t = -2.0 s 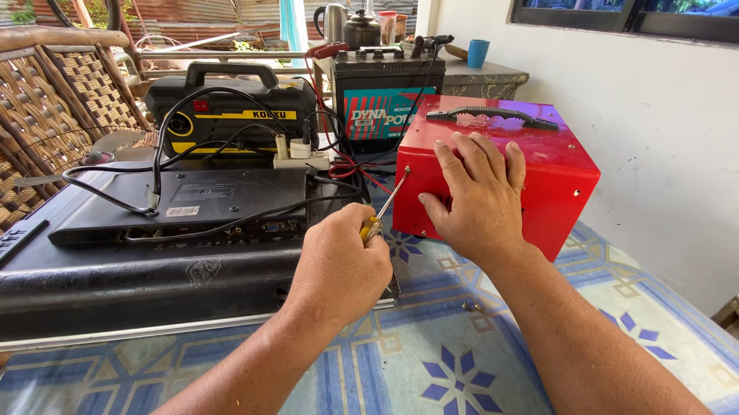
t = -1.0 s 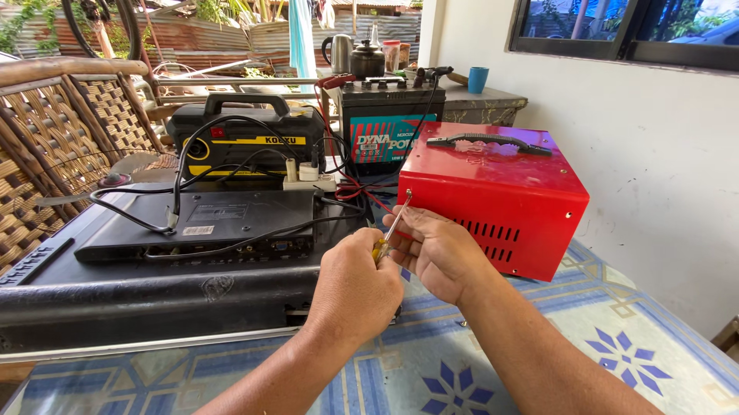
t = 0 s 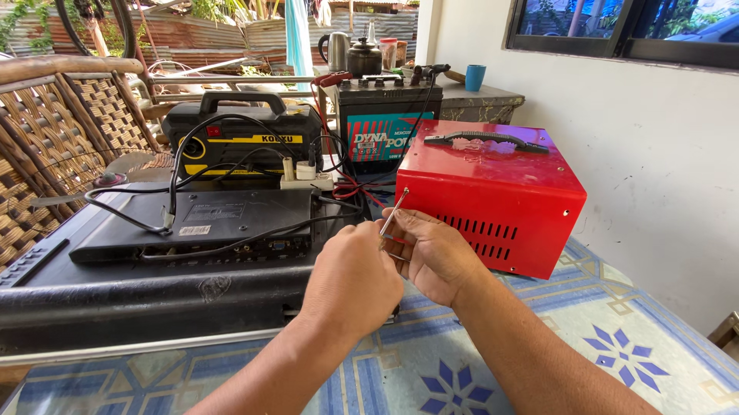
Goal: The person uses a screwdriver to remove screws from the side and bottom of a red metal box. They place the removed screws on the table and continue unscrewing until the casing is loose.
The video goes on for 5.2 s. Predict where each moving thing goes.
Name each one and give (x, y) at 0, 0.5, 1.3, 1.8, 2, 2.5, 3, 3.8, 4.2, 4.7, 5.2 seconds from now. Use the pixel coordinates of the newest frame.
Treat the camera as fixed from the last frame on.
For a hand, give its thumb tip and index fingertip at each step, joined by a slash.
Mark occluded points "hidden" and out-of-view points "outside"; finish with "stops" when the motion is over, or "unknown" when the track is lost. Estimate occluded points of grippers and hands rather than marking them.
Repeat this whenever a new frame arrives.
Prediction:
yellow-handled screwdriver: (387, 225) (395, 215) (387, 225) (384, 235) (382, 241) (381, 236) (383, 233) (385, 232) (384, 237) stops
left hand: (384, 245)/(382, 239) (396, 250)/(382, 246) (387, 246)/(386, 259) (379, 240)/(380, 273) (393, 255)/(370, 242) (397, 237)/(377, 248) (390, 238)/(372, 250) (391, 258)/(369, 263) (392, 264)/(363, 253) (395, 260)/(364, 254) (397, 254)/(362, 245)

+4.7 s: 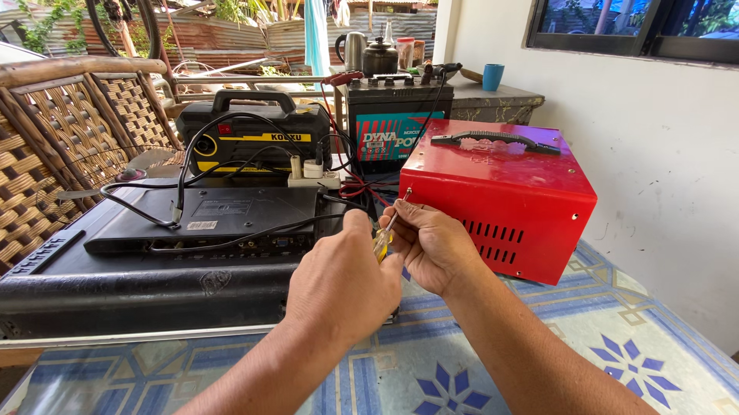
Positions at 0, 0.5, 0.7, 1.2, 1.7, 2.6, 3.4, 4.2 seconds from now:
yellow-handled screwdriver: (385, 236) (382, 236) (388, 231) (388, 236) (390, 230) (358, 209) (356, 212) (359, 217)
left hand: (395, 259)/(365, 252) (396, 252)/(363, 243) (389, 258)/(368, 252) (390, 254)/(375, 264) (388, 255)/(373, 242) (353, 217)/(349, 223) (348, 229)/(342, 227) (351, 233)/(345, 236)
right hand: (405, 198)/(394, 209) (412, 195)/(399, 201) (412, 197)/(401, 203) (408, 195)/(400, 202) (406, 196)/(399, 206) (408, 194)/(421, 197) stops

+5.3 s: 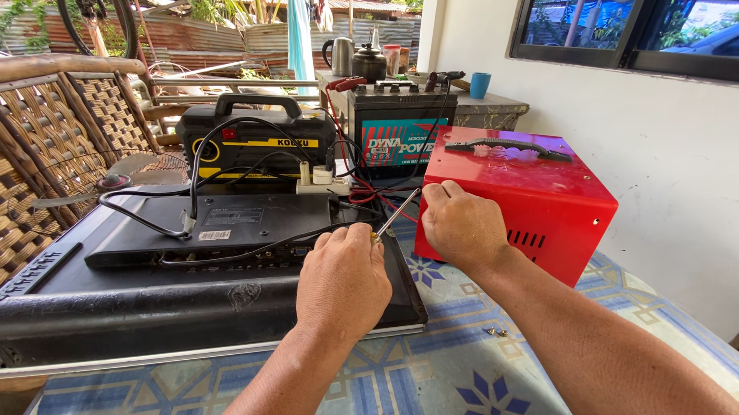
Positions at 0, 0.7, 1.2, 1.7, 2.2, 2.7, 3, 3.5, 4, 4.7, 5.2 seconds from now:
yellow-handled screwdriver: (383, 227) (380, 224) (385, 232) (417, 263) (424, 275) (430, 276) (437, 269) (436, 271) (435, 271) (434, 274) (442, 275)
left hand: (379, 243)/(368, 242) (377, 239)/(366, 248) (381, 245)/(370, 246) (406, 278)/(397, 275) (410, 295)/(399, 288) (410, 310)/(406, 290) (423, 314)/(412, 290) (417, 313)/(410, 289) (412, 307)/(408, 292) (416, 320)/(406, 293) (444, 319)/(423, 300)
right hand: (431, 206)/(433, 197) (428, 200)/(440, 206) (456, 311)/(457, 310) (459, 305)/(457, 302) (459, 305)/(456, 300) (493, 246)/(493, 237) (469, 264)/(484, 181) (467, 266)/(484, 184) (464, 271)/(470, 261) (454, 277)/(459, 256) (454, 281)/(458, 257)

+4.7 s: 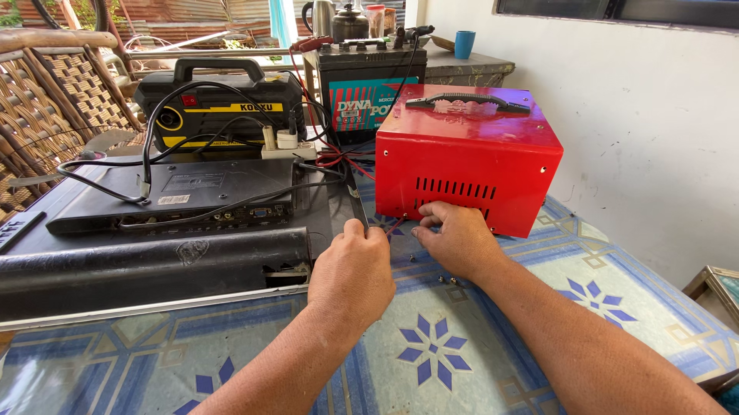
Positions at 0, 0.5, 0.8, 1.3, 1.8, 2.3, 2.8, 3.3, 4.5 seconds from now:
left hand: (375, 271)/(367, 247) (400, 269)/(382, 253) (398, 277)/(379, 244) (392, 252)/(384, 254) (371, 263)/(366, 245) (386, 282)/(381, 261) (385, 271)/(381, 255) (380, 270)/(378, 242) (364, 268)/(361, 246)
right hand: (416, 232)/(423, 213) (417, 236)/(422, 213) (415, 234)/(421, 213) (413, 233)/(417, 213) (418, 234)/(422, 216) (433, 204)/(444, 141) (437, 214)/(471, 134) (442, 214)/(473, 136) (441, 209)/(470, 137)

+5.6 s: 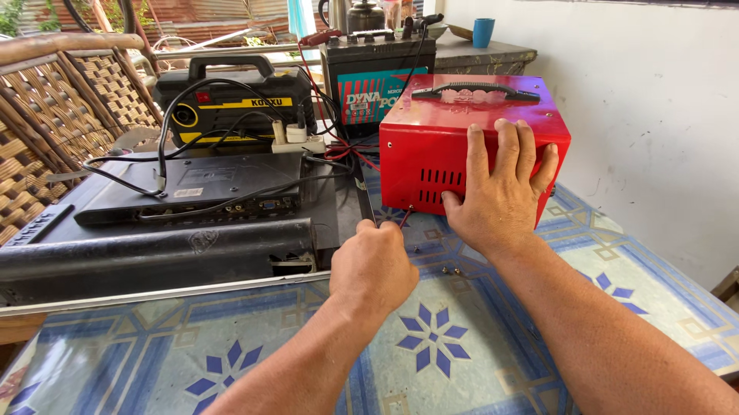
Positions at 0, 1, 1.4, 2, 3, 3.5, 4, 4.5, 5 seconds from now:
left hand: (401, 265)/(385, 247) (374, 256)/(373, 238) (377, 264)/(373, 251) (385, 262)/(380, 234) (394, 249)/(381, 230) (397, 249)/(390, 250) (390, 251)/(384, 250) (391, 251)/(383, 250) (387, 249)/(385, 244)
right hand: (447, 198)/(476, 128) (452, 200)/(470, 132) (451, 201)/(470, 132) (452, 197)/(472, 132) (462, 179)/(504, 124) stops

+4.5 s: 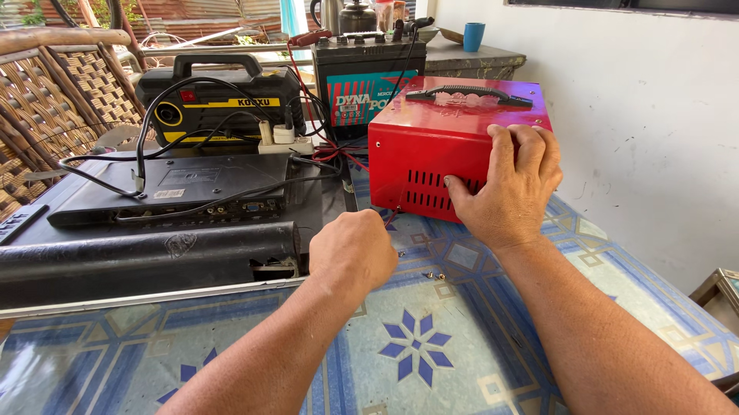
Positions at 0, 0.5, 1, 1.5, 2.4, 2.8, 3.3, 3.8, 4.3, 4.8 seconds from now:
left hand: (379, 254)/(372, 253) (376, 252)/(374, 247) (370, 241)/(370, 243) (374, 238)/(370, 236) (365, 239)/(363, 220) (365, 237)/(362, 215) (370, 235)/(361, 222) (368, 241)/(364, 224) stops

